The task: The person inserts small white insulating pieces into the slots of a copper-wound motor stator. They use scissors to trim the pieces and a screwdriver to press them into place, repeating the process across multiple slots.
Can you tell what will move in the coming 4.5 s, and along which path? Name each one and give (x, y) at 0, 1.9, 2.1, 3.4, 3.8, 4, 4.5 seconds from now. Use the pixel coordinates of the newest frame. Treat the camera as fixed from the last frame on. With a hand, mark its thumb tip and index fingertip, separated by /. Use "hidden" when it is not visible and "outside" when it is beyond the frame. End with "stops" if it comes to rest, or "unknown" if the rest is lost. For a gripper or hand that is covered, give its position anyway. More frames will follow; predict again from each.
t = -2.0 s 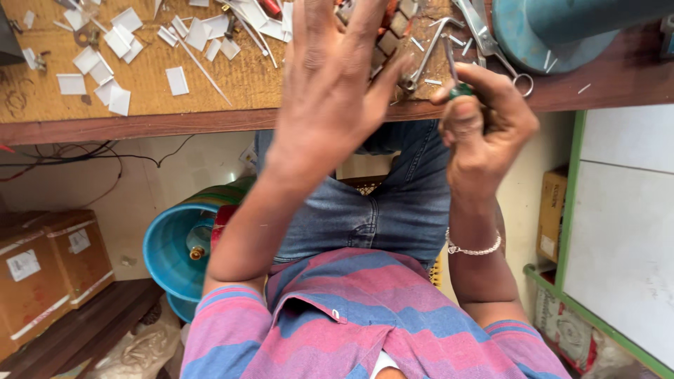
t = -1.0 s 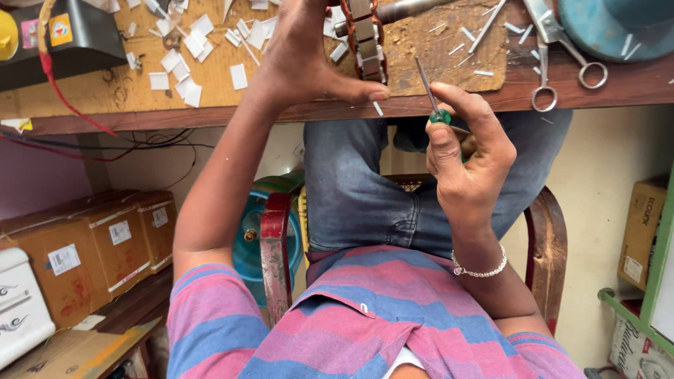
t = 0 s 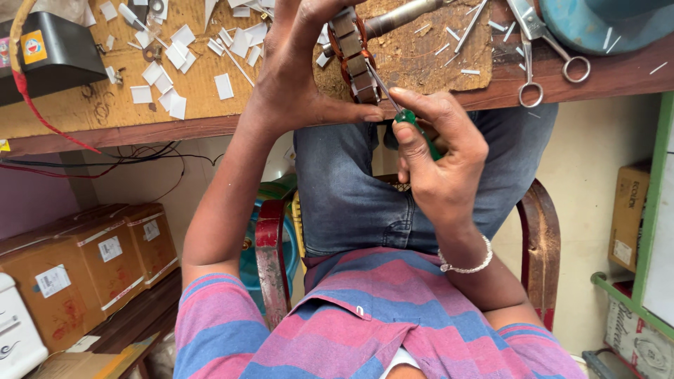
copper-wound motor stator: (353, 51) hidden (366, 65) (389, 32) (362, 42) (360, 53) (363, 68)
green-handled screwdriver: (403, 115) (404, 85) (407, 80) (456, 111) (443, 91) (435, 88) (398, 85)
right hand: (394, 124)/(395, 95) (438, 120)/(424, 86) (420, 119)/(417, 78) (436, 122)/(448, 87) (432, 102)/(438, 75) (429, 99)/(431, 76) (423, 100)/(407, 77)

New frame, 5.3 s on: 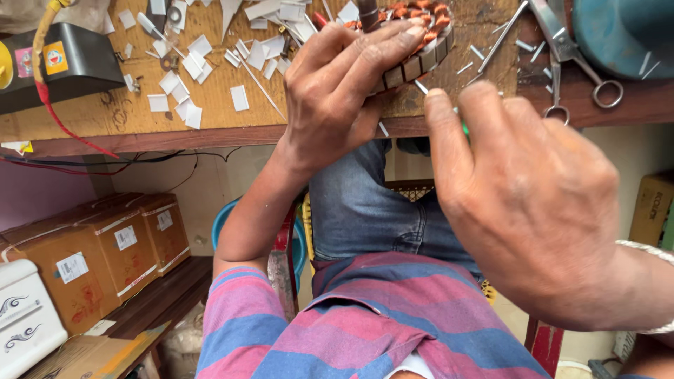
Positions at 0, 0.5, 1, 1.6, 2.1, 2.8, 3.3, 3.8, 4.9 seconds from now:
copper-wound motor stator: (409, 58) (426, 76) (426, 71) (429, 71) (423, 83) (426, 80) (427, 46) (358, 72) (404, 78)
green-handled screwdriver: (453, 114) (498, 123) (496, 135) (452, 118) (459, 105) (548, 143) (479, 106) (449, 120) (464, 162)
left hand: (398, 83)/(414, 30) (420, 107)/(430, 50) (408, 102)/(426, 51) (419, 105)/(427, 53) (410, 111)/(427, 62) (417, 110)/(428, 57) (410, 108)/(400, 11) (418, 132)/(308, 20) (432, 153)/(369, 49)
right hand: (464, 140)/(444, 89) (491, 140)/(482, 94) (496, 152)/(484, 109) (471, 159)/(461, 114) (490, 124)/(474, 93) (536, 143)/(550, 111) (498, 109)/(474, 91) (468, 127)/(443, 107) (445, 163)/(468, 144)

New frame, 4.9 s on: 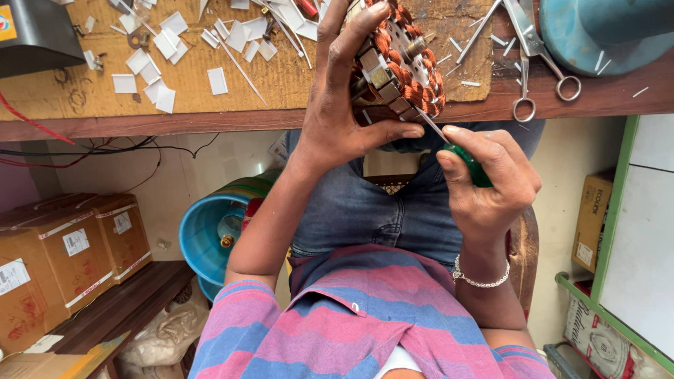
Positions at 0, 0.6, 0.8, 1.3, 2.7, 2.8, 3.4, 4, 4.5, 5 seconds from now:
copper-wound motor stator: (398, 61) (411, 67) (412, 72) (402, 68) (400, 49) (402, 44) (402, 41) (387, 52) (392, 70) (405, 22)
green-handled screwdriver: (451, 148) (490, 163) (576, 187) (467, 166) (431, 107) (432, 104) (538, 153) outside outside hidden
left hand: (419, 140)/(368, 27) (437, 133)/(395, 45) (436, 129)/(399, 52) (431, 131)/(386, 42) (425, 124)/(360, 6) (422, 124)/(359, 1) (426, 120)/(356, 0) (421, 105)/(330, 3) (377, 87)/(369, 42) (374, 55)/(366, 9)
right hand: (433, 149)/(454, 131) (483, 160)/(500, 150) (556, 185)/(570, 156) (452, 160)/(468, 147) (432, 128)/(444, 105) (433, 127)/(445, 102) (502, 145)/(517, 111) (419, 113)/(432, 57) (439, 84)/(418, 55) (417, 96)/(443, 43)

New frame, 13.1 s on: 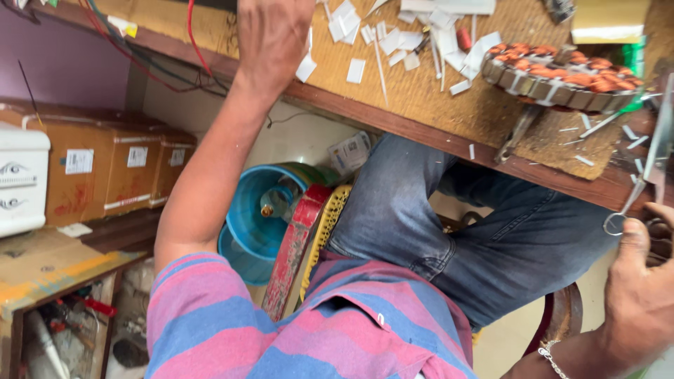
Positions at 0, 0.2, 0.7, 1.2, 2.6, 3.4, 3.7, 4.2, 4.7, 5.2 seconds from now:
steel scissors: (655, 163) (646, 161) (663, 193) (594, 245) (573, 237) (555, 237) (555, 238) (546, 236) (634, 203) outside
small white insulating piece: hidden hidden outside (507, 127) (579, 194) (572, 192) (570, 191) (558, 192) (547, 174) (514, 223)
left hand: (289, 11)/outside outside outside (501, 114)/(513, 105) (575, 186)/(579, 178) (570, 184)/(571, 182) (568, 184)/(568, 183) (561, 183)/(560, 182) (539, 166)/(539, 164) (506, 222)/(513, 207)
right hand: (629, 227)/(644, 215) (619, 223)/(647, 207) (632, 259)/outside (541, 277)/(550, 247) (523, 311)/(507, 249) (510, 299)/(499, 254) (510, 303)/(499, 253) (504, 297)/(496, 253) (551, 255)/(566, 211) outside

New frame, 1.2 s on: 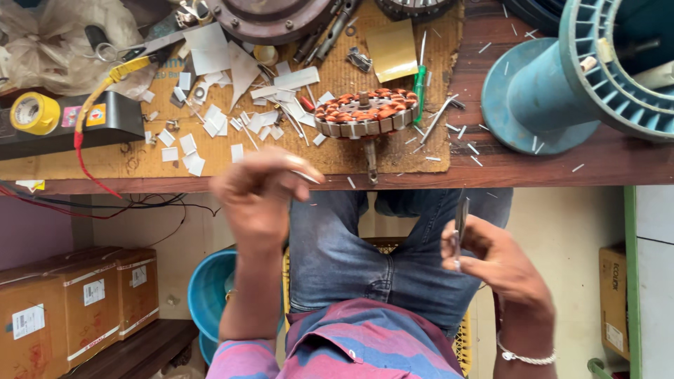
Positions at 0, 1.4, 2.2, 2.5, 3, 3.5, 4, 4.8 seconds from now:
steel scissors: (460, 226) (436, 227) (430, 231) (429, 232) (425, 232) (452, 188) (491, 113) (501, 103)
small white insulating piece: (305, 177) (419, 194) (417, 193) (417, 193) (411, 197) (389, 188) (400, 230) (404, 229)
left hand: (299, 170)/(300, 162) (412, 190)/(415, 182) (412, 188)/(415, 186) (412, 188)/(414, 187) (408, 189)/(409, 189) (378, 185)/(384, 182) (392, 232)/(396, 218) (396, 227)/(398, 225)
right hand: (448, 266)/(448, 237) (436, 302)/(414, 252) (428, 295)/(414, 258) (428, 298)/(412, 258) (424, 295)/(412, 258) (434, 246)/(432, 207) (499, 168)/(518, 151) (424, 224)/(427, 194)

